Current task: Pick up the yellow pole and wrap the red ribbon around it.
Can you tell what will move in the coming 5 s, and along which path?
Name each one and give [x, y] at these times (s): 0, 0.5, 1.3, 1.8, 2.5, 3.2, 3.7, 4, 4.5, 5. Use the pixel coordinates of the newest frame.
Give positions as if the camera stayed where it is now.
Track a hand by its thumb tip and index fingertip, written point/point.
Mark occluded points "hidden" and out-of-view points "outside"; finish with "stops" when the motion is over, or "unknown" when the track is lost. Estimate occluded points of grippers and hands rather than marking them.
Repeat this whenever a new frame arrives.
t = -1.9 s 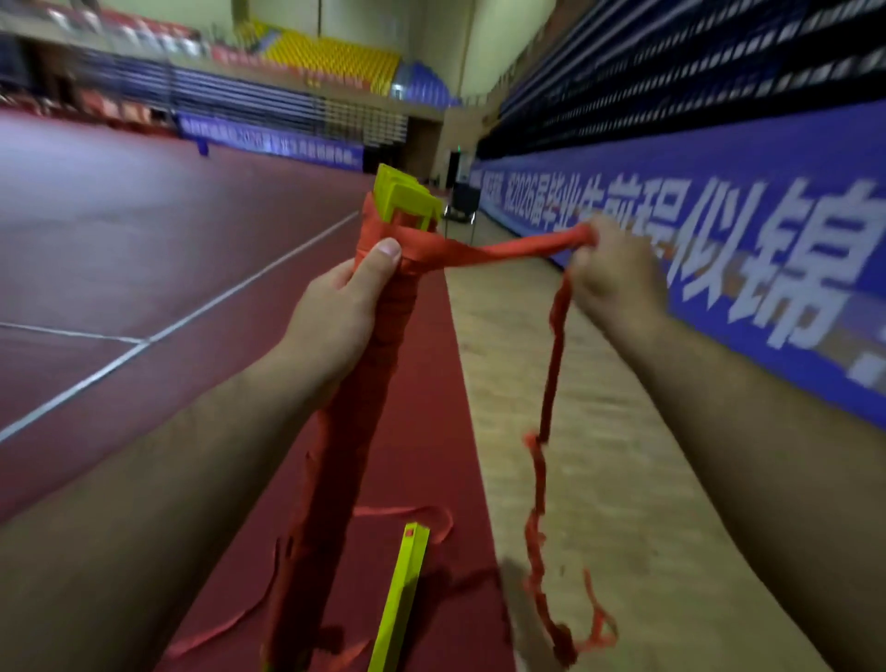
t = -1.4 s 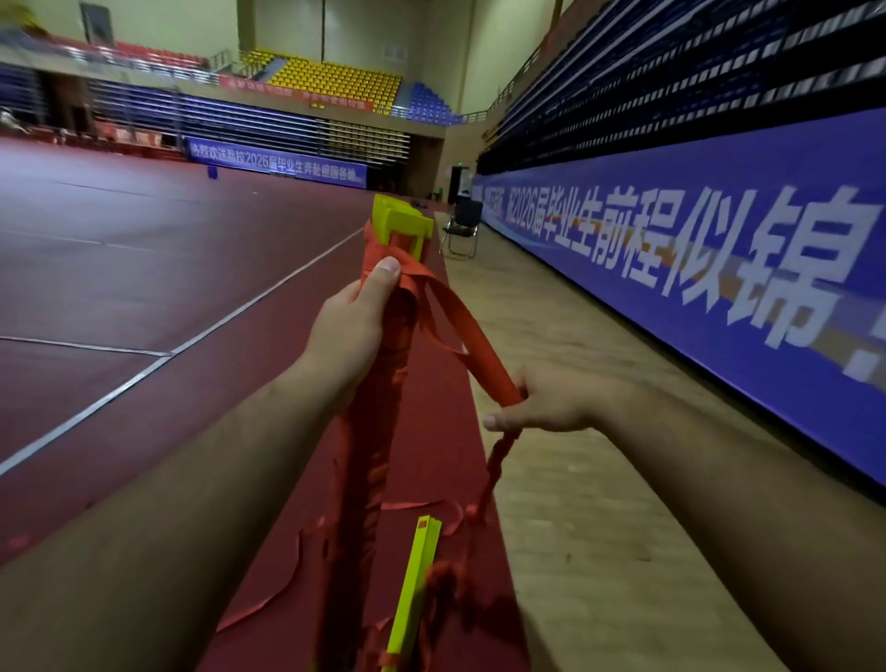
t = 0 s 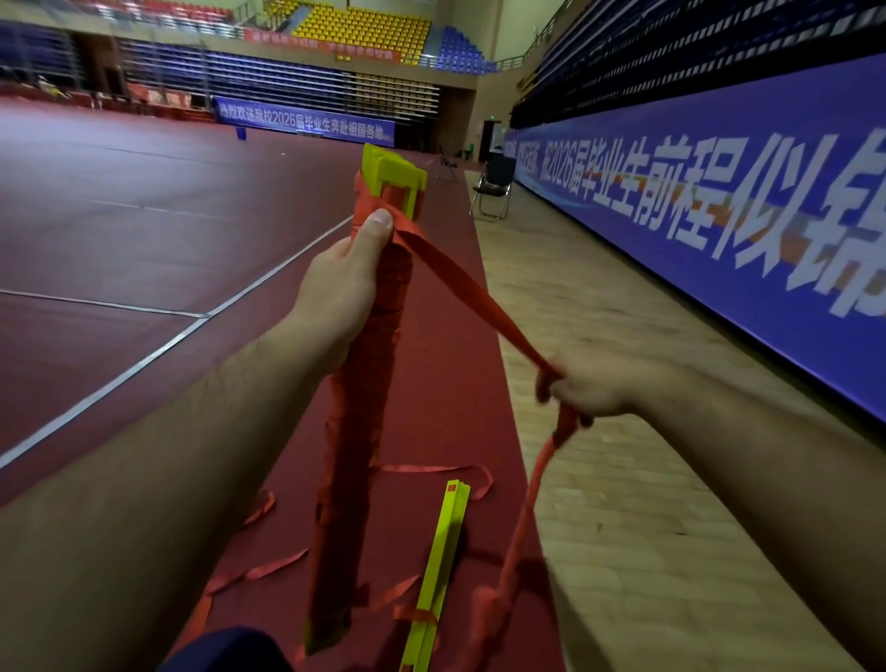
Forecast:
bundle of yellow poles wrapped in red: [360, 388] [353, 407] [378, 404] [377, 404] [407, 425] [423, 418] [426, 435] [426, 435] [442, 475] [456, 476]
long red ribbon: [556, 381] [531, 366] [505, 341] [541, 318] [536, 350] [533, 358] [523, 385] [512, 401] [520, 450] [485, 482]
left hand: [385, 208]/[406, 255] [379, 224]/[396, 267] [407, 248]/[433, 294] [414, 250]/[431, 311] [430, 268]/[461, 325] [487, 314]/[458, 290] [410, 295]/[448, 306] [471, 340]/[457, 314] [434, 342]/[456, 354] [425, 362]/[474, 381]
right hand: [555, 381]/[536, 395] [528, 389]/[512, 400] [482, 303]/[470, 334] [508, 297]/[501, 319] [499, 323]/[503, 342] [498, 326]/[517, 352] [484, 362]/[500, 382] [473, 372]/[494, 400] [492, 440]/[495, 445] [466, 464]/[465, 498]

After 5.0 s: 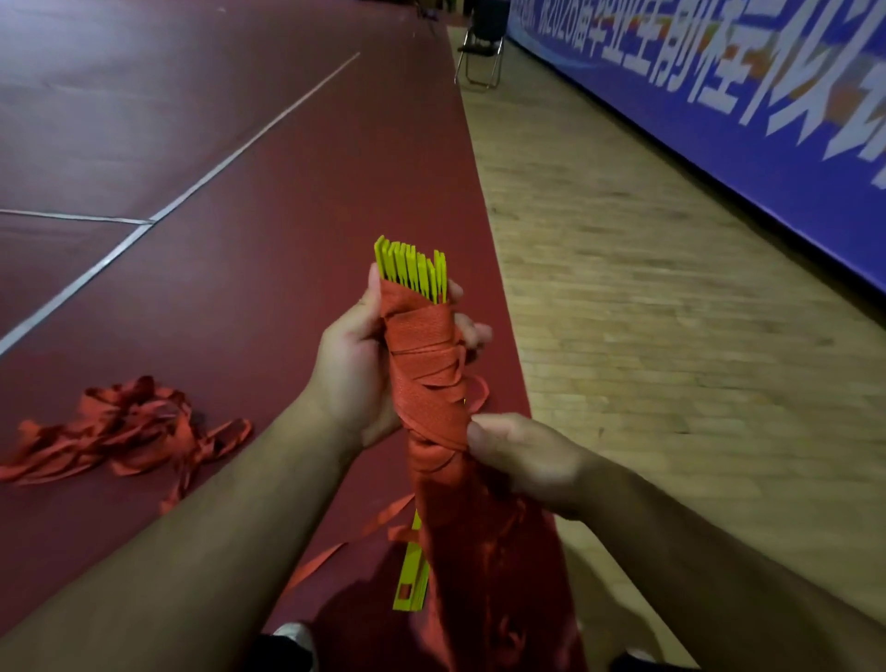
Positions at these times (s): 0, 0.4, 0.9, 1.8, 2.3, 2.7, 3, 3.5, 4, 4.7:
bundle of yellow poles wrapped in red: [440, 450] [454, 467] [470, 455] [451, 491] [455, 442] [458, 455] [470, 447] [452, 454] [445, 433] [452, 435]
long red ribbon: [485, 450] [489, 485] [500, 470] [485, 504] [499, 475] [505, 514] [498, 492] [505, 512] [497, 476] [514, 462]
left hand: [383, 273]/[463, 302] [428, 321]/[467, 334] [487, 352]/[485, 361] [506, 381]/[481, 401] [451, 347]/[474, 361] [411, 322]/[489, 343] [506, 389]/[483, 410] [409, 337]/[468, 361] [482, 375]/[465, 379] [456, 362]/[453, 363]
right hand: [454, 436]/[457, 463] [457, 464]/[442, 463] [451, 463]/[466, 445] [453, 479]/[473, 502] [482, 465]/[496, 481] [467, 471]/[474, 505] [456, 489]/[463, 484] [471, 489]/[471, 503] [484, 457]/[505, 505] [505, 461]/[500, 469]

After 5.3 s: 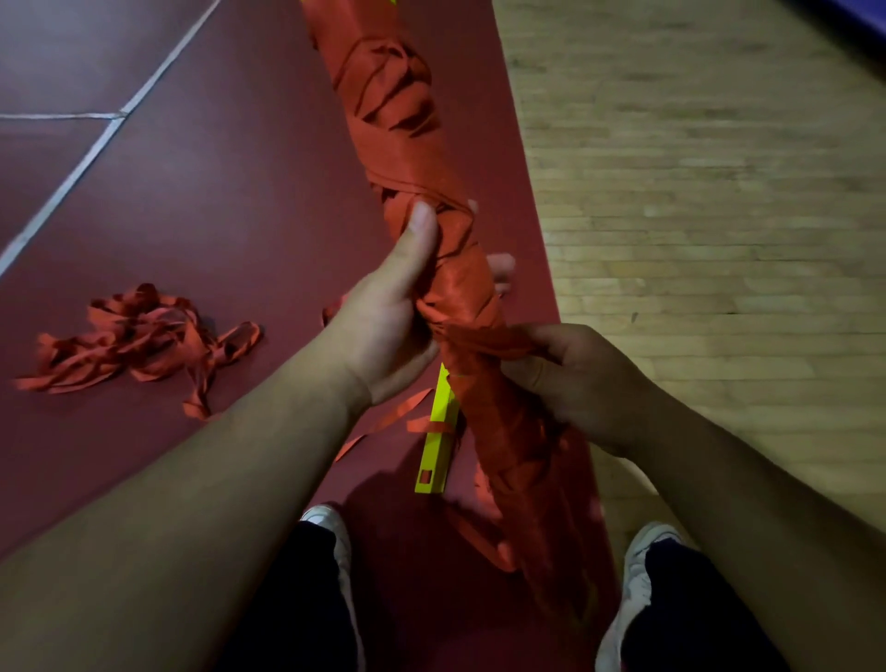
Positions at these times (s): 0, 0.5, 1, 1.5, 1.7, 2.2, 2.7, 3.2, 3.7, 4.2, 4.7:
bundle of yellow poles wrapped in red: [462, 298] [423, 284] [417, 295] [421, 295] [418, 286] [399, 284] [390, 264] outside hidden hidden hidden
long red ribbon: [526, 349] [529, 326] [507, 351] [511, 346] [508, 354] [526, 340] [539, 343] [639, 97] hidden hidden hidden
left hand: [423, 202]/[482, 221] [459, 253]/[455, 248] [439, 219]/[444, 242] [458, 228]/[454, 250] [451, 224]/[447, 245] [448, 216]/[418, 243] [414, 179]/[408, 206] outside unknown
right hand: [503, 367]/[477, 349] [520, 321]/[525, 335] [502, 353]/[516, 355] [498, 357]/[499, 372] [487, 331]/[504, 392] [518, 331]/[526, 356] [488, 345]/[500, 381] [576, 108]/[555, 163] unknown

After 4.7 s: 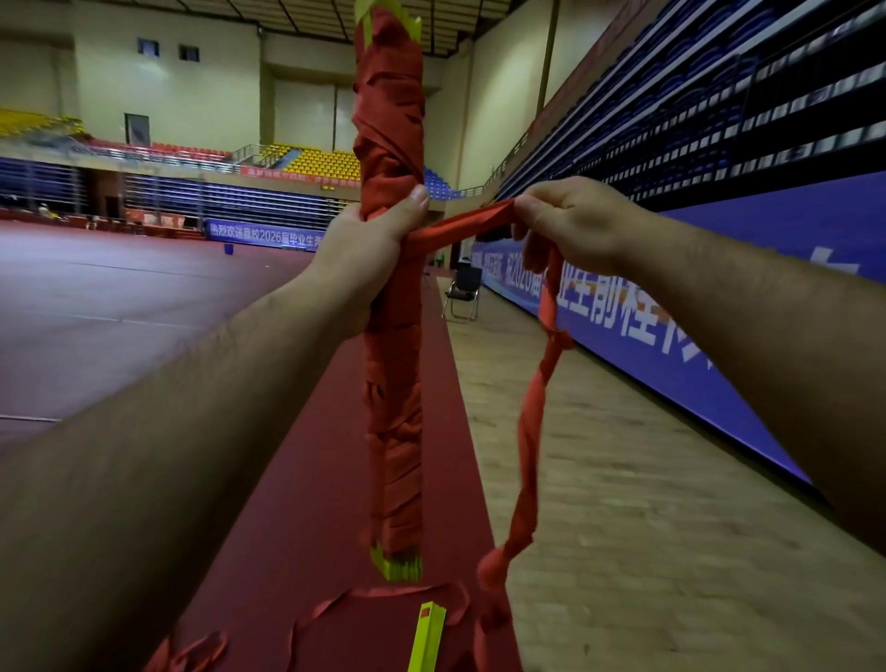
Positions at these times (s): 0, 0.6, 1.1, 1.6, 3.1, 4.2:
bundle of yellow poles wrapped in red: [393, 291] [389, 321] [389, 314] [385, 316] [391, 315] [359, 378]
long red ribbon: [543, 242] [559, 299] [547, 264] [564, 377] [526, 415] [540, 421]
left hand: [427, 185]/[416, 213] [419, 217]/[419, 246] [421, 212]/[414, 239] [421, 225]/[414, 252] [421, 213]/[424, 248] [377, 289]/[388, 319]
right hand: [515, 196]/[510, 229] [515, 279]/[513, 309] [533, 247]/[516, 262] [535, 377]/[531, 385] [510, 402]/[505, 420] [529, 428]/[510, 433]

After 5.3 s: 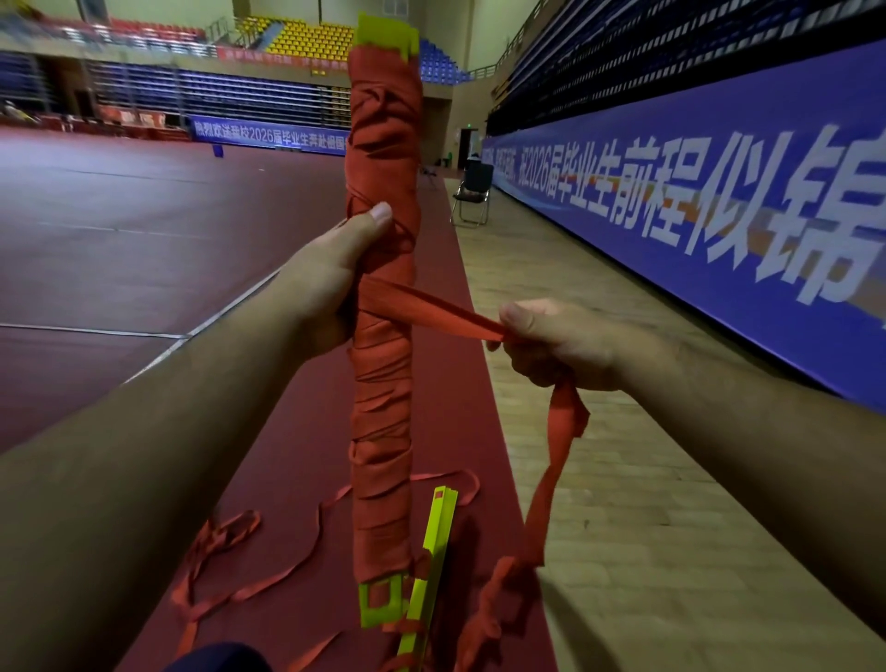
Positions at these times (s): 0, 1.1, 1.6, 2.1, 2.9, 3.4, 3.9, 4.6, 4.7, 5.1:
bundle of yellow poles wrapped in red: [382, 326] [386, 350] [376, 340] [371, 331] [380, 339] [404, 334] [417, 413] [434, 488] [435, 487] [438, 512]
long red ribbon: [551, 363] [532, 379] [538, 372] [528, 384] [522, 389] [486, 434] [487, 468] [484, 538] [480, 539] [475, 535]
left hand: [395, 209]/[410, 230] [371, 207]/[410, 241] [361, 204]/[404, 238] [362, 198]/[401, 236] [330, 166]/[420, 232] [354, 180]/[434, 215] [370, 293]/[426, 312] [409, 415]/[449, 423] [414, 417]/[451, 430] [446, 434]/[430, 449]
right hand: [489, 303]/[493, 346] [470, 335]/[484, 374] [480, 331]/[450, 305] [468, 380]/[469, 377] [462, 355]/[478, 361] [445, 382]/[427, 391] [448, 415]/[454, 449] [459, 505]/[457, 530] [462, 506]/[455, 536] [452, 494]/[440, 534]

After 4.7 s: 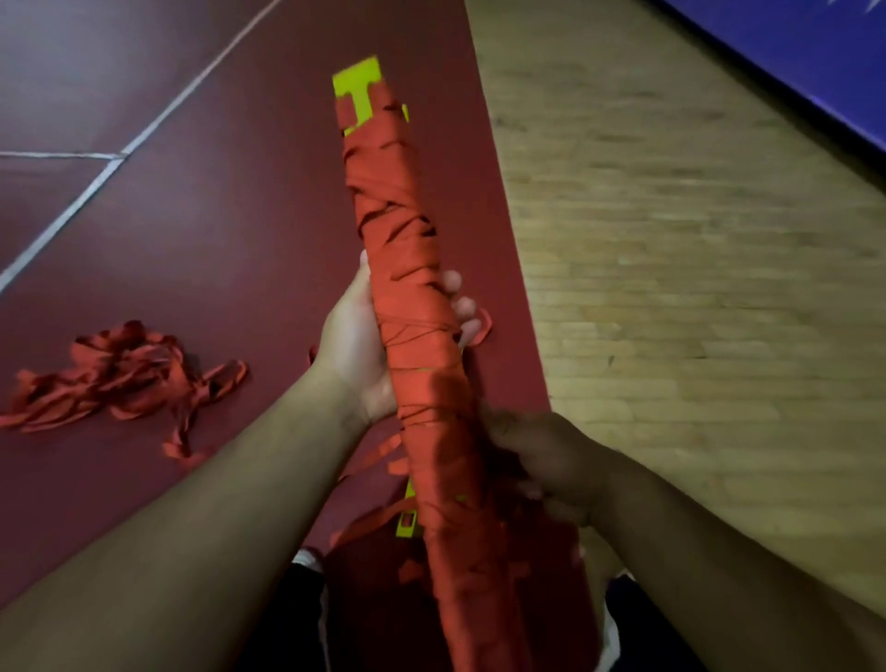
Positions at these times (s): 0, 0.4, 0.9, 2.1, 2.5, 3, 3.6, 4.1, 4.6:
bundle of yellow poles wrapped in red: [426, 371] [435, 398] [433, 409] [449, 409] [434, 411] [410, 415] [392, 410] [392, 408] [388, 398]
long red ribbon: [501, 457] [492, 441] [488, 431] [508, 446] [474, 442] [497, 448] [499, 423] [472, 441] [491, 435]
left hand: [384, 254]/[450, 277] [442, 281]/[421, 302] [460, 321]/[462, 321] [421, 277]/[480, 320] [477, 321]/[470, 340] [415, 289]/[436, 321] [396, 285]/[418, 315] [405, 300]/[420, 322] [401, 295]/[415, 320]
right hand: [471, 409]/[460, 448] [455, 381]/[438, 435] [466, 420]/[475, 439] [474, 398]/[466, 443] [442, 428]/[455, 436] [473, 484]/[484, 479] [466, 455]/[460, 405] [468, 450]/[457, 440] [469, 435]/[496, 456]

